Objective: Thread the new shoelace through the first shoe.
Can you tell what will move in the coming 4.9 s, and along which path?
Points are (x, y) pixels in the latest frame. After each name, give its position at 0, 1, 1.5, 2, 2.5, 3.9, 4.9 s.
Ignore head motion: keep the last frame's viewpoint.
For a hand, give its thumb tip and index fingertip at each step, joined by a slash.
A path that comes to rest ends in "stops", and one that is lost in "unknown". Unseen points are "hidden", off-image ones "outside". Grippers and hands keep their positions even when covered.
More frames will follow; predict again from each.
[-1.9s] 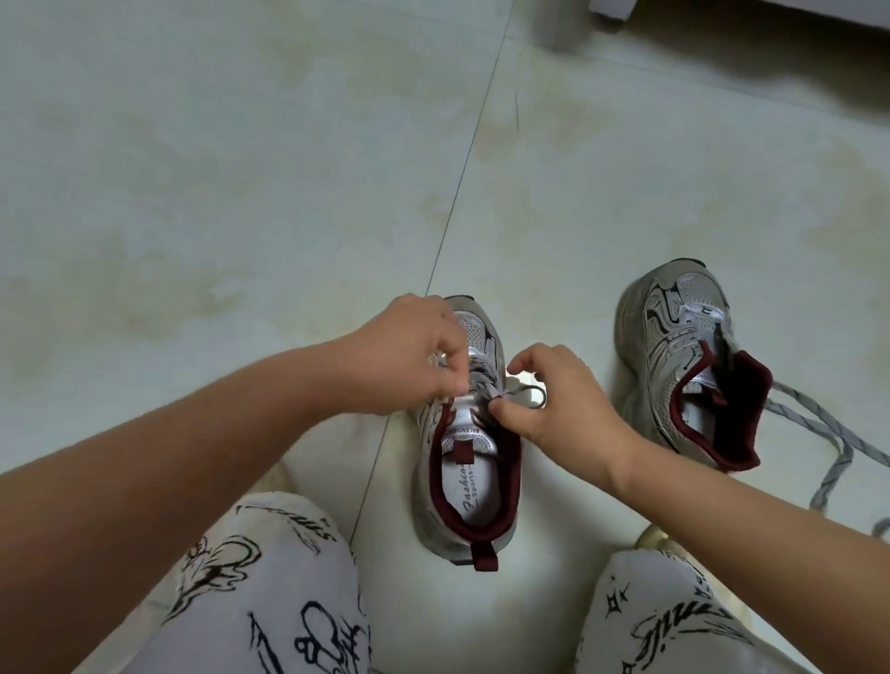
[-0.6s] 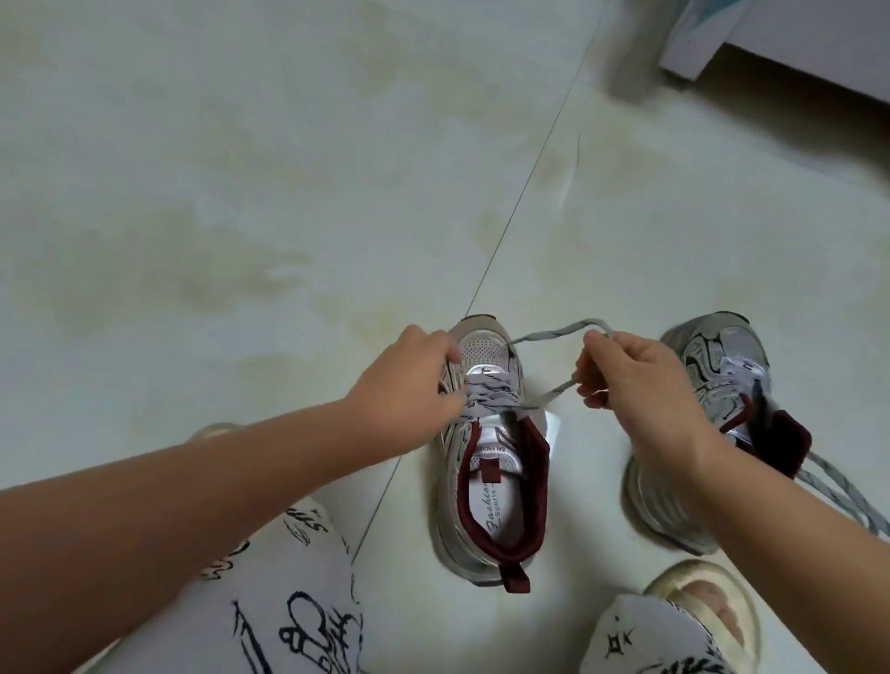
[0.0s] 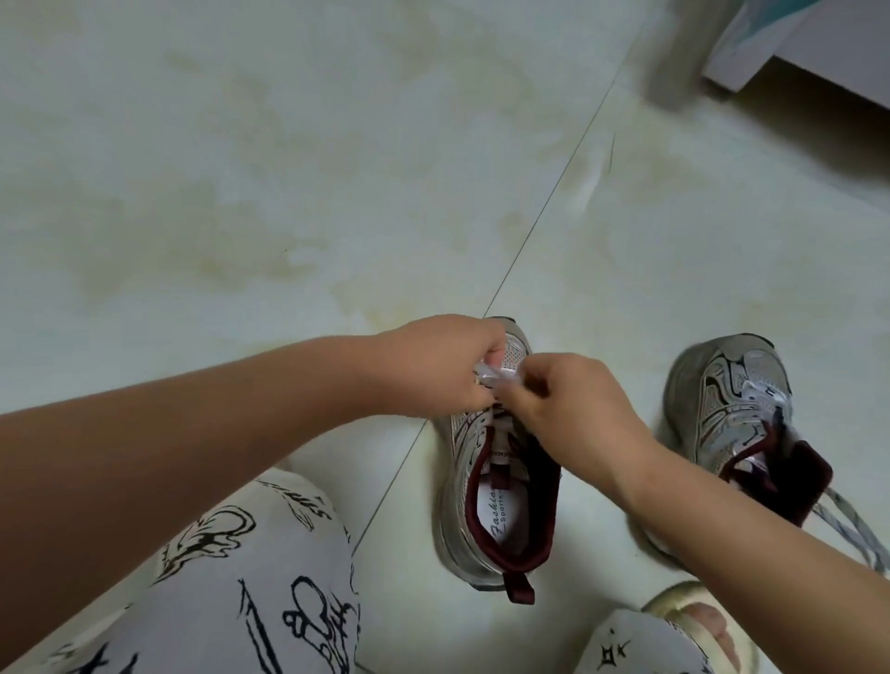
grey sneaker with maroon lining: (498, 459) (493, 455) (490, 454) (497, 455) (507, 454) (521, 437) (528, 439)
grey patterned shoelace: (498, 382) (501, 385) (499, 382) (498, 394) (557, 384) (525, 391) (543, 392)
left hand: (496, 379)/(493, 368) (464, 399)/(465, 406) (469, 398)/(473, 414) (515, 425)/(491, 409) (487, 421)/(484, 407) (496, 377)/(496, 370) (536, 422)/(528, 432)
right hand: (491, 378)/(529, 412) (502, 409)/(513, 448) (502, 426)/(484, 432) (510, 424)/(501, 437) (709, 279)/(713, 285) (559, 394)/(544, 397) (547, 407)/(549, 379)

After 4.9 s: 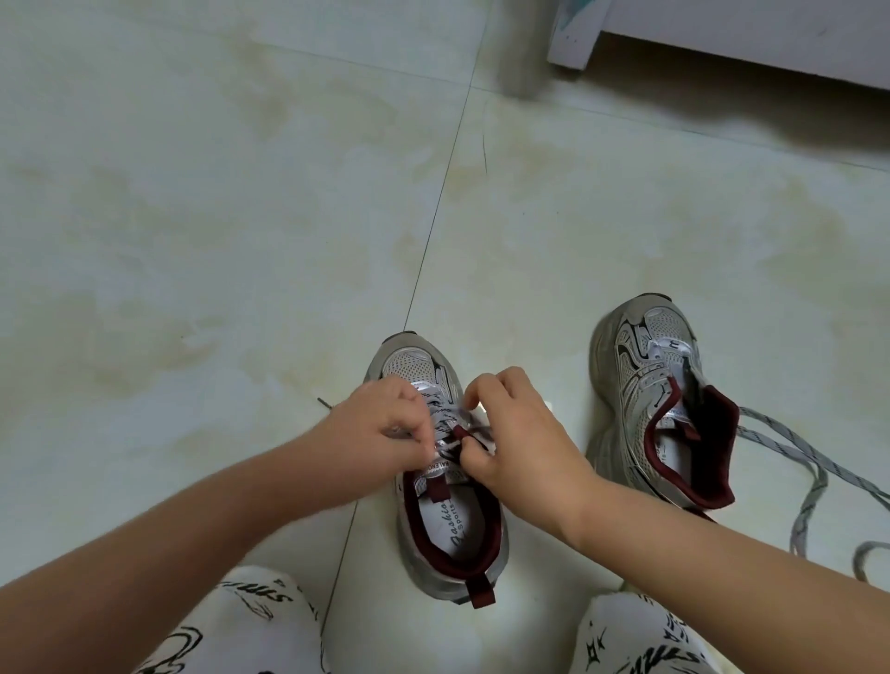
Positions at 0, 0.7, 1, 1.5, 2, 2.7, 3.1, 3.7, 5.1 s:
grey patterned shoelace: (448, 417) (445, 414) (418, 401) (414, 392) (412, 416) (423, 426) (416, 417) (410, 419) (460, 385)
left hand: (439, 454)/(435, 466) (394, 440)/(405, 421) (408, 385)/(387, 395) (385, 413)/(382, 427) (398, 421)/(385, 443) (410, 439)/(405, 450) (429, 450)/(413, 436) (413, 455)/(410, 437) (450, 407)/(413, 435)
right hand: (461, 428)/(458, 399) (490, 366)/(483, 389) (422, 394)/(430, 332) (435, 348)/(463, 348) (435, 431)/(452, 449) (420, 455)/(431, 461) (422, 437)/(423, 449) (405, 444)/(421, 434) (479, 330)/(474, 320)

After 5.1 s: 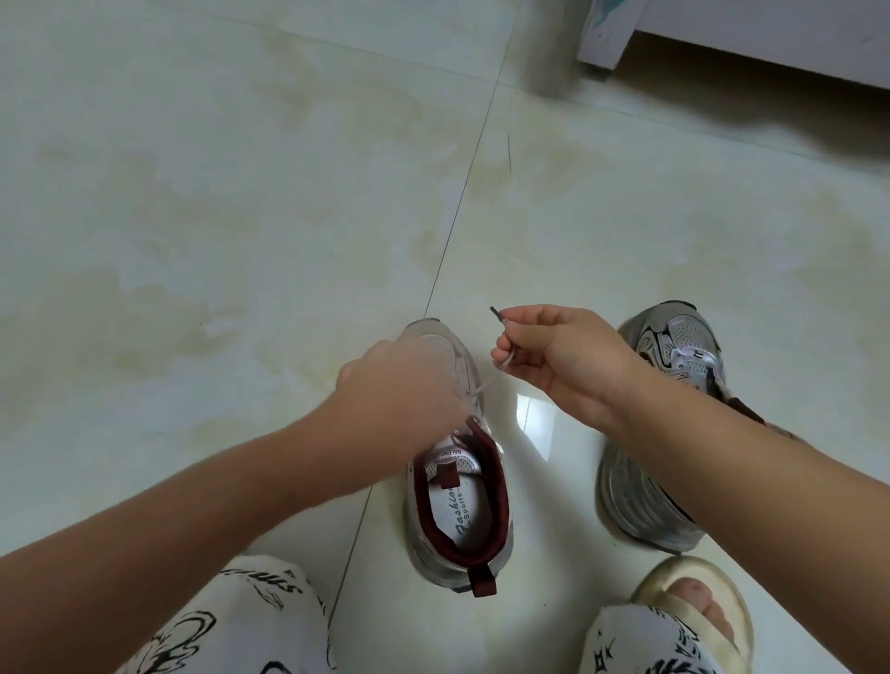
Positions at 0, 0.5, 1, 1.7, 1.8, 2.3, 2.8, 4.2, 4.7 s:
grey sneaker with maroon lining: (453, 459) (451, 456) (452, 457) (448, 460) (449, 459) (440, 459) stops
grey patterned shoelace: (480, 386) (454, 406) (462, 405) (454, 414) (457, 412) (442, 424) (427, 407) (421, 413) (420, 412)
left hand: (474, 409)/(434, 435) (438, 413)/(436, 424) (491, 442)/(478, 432) (460, 433)/(449, 439) (451, 411)/(458, 414) (406, 399)/(396, 404) (417, 430)/(405, 432) (417, 445)/(399, 454) (425, 451)/(411, 443)
right hand: (501, 331)/(497, 321) (505, 431)/(501, 434) (481, 426)/(487, 433) (481, 446)/(457, 432) (456, 443)/(463, 450) (488, 375)/(507, 340) (425, 391)/(442, 409) (417, 451)/(416, 446) (418, 453)/(429, 460)

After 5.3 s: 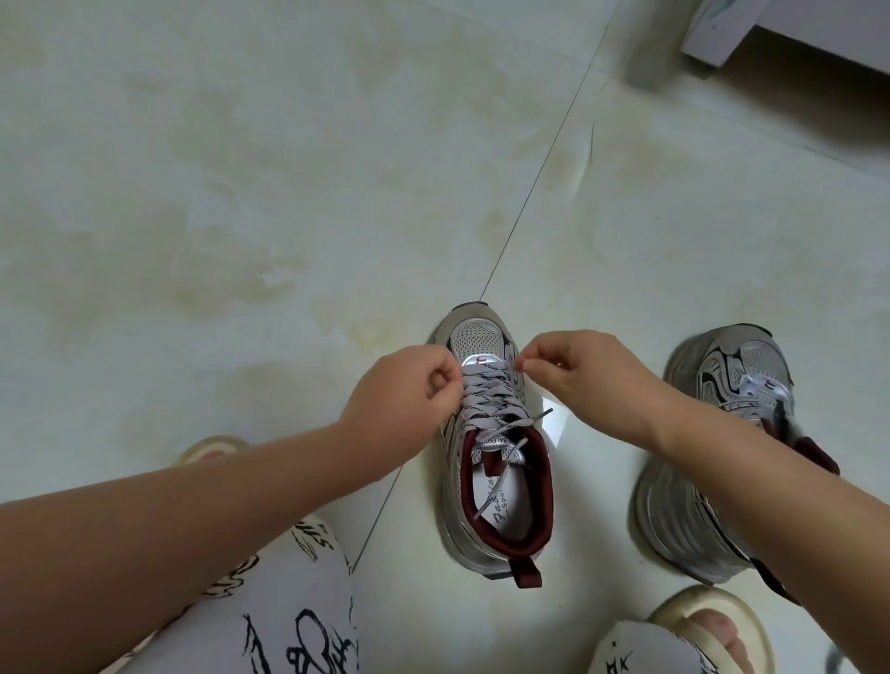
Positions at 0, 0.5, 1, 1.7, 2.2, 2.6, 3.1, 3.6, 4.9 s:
grey sneaker with maroon lining: (491, 442) (491, 439) (491, 438) (489, 446) (490, 455) (500, 450) (499, 450) (501, 448) (491, 460)
grey patterned shoelace: (491, 404) (489, 406) (489, 405) (494, 406) (496, 420) (505, 412) (505, 409) (515, 406) (504, 421)
left hand: (458, 383)/(465, 392) (482, 370)/(480, 364) (467, 365)/(468, 373) (481, 365)/(475, 374) (488, 389)/(485, 388) (492, 388)/(486, 379) (488, 386)/(484, 389) (518, 391)/(501, 389) (500, 402)/(497, 428)
right hand: (519, 359)/(508, 373) (486, 366)/(475, 363) (514, 366)/(492, 362) (511, 372)/(502, 371) (508, 391)/(500, 397) (528, 380)/(518, 385) (525, 370)/(530, 376) (527, 367)/(535, 373) (507, 390)/(518, 396)

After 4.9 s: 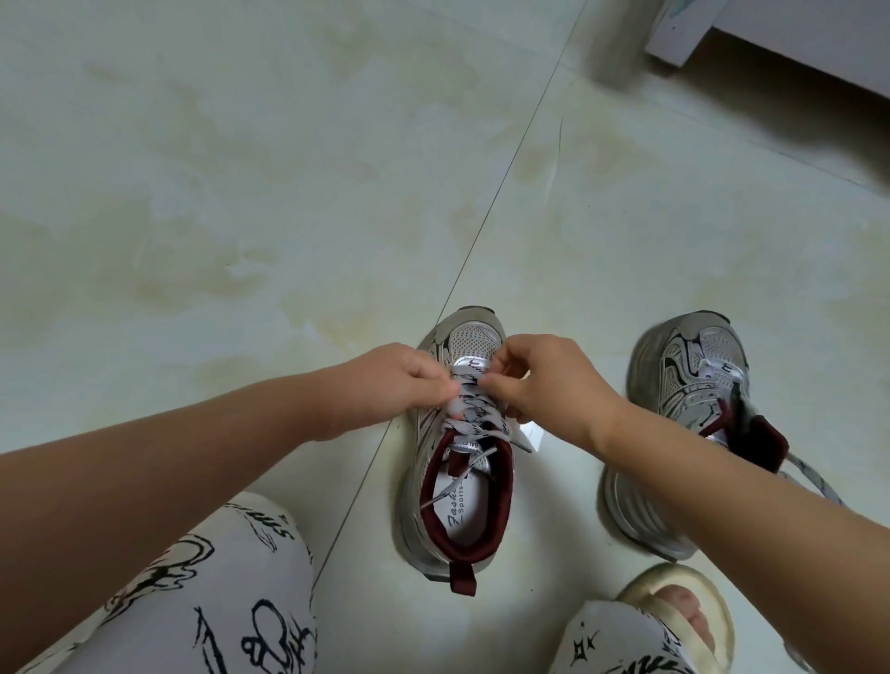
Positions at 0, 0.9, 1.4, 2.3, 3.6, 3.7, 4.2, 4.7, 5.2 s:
left hand: (468, 388)/(465, 412) (448, 376)/(443, 385) (446, 387)/(445, 394) (474, 381)/(465, 376) (439, 395)/(433, 407) (441, 401)/(435, 411) (469, 410)/(450, 412) (469, 394)/(456, 398) (471, 409)/(461, 402)
right hand: (476, 376)/(487, 382) (499, 381)/(499, 385) (489, 379)/(499, 388) (495, 379)/(499, 388) (504, 391)/(505, 406) (507, 389)/(508, 408) (482, 410)/(486, 416) (488, 413)/(495, 404) (490, 397)/(506, 391)

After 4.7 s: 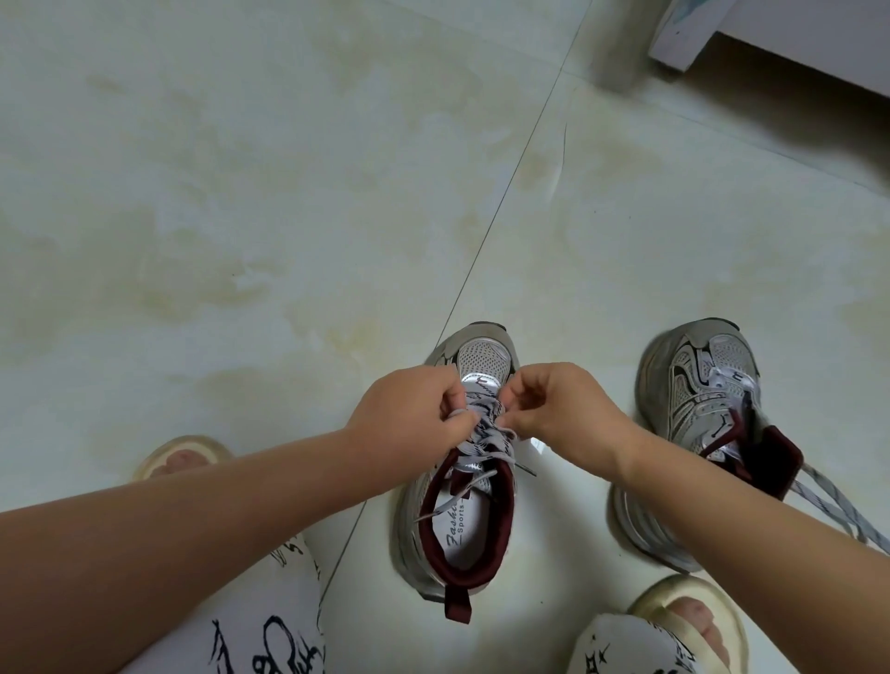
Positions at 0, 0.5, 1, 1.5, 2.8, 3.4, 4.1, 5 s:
grey patterned shoelace: (484, 425) (490, 424) (497, 422) (487, 424) (483, 421) (481, 417) (502, 426) (479, 422)
left hand: (476, 406)/(463, 410) (478, 421)/(468, 415) (491, 418)/(473, 431) (500, 398)/(471, 418) (472, 433)/(442, 440) (454, 410)/(443, 417) (495, 401)/(483, 401) (455, 423)/(450, 431)
right hand: (495, 425)/(503, 417) (497, 409)/(513, 402) (526, 416)/(540, 422) (492, 396)/(504, 413) (514, 398)/(519, 411) (511, 407)/(510, 404) (508, 401)/(509, 413) (495, 424)/(497, 420)

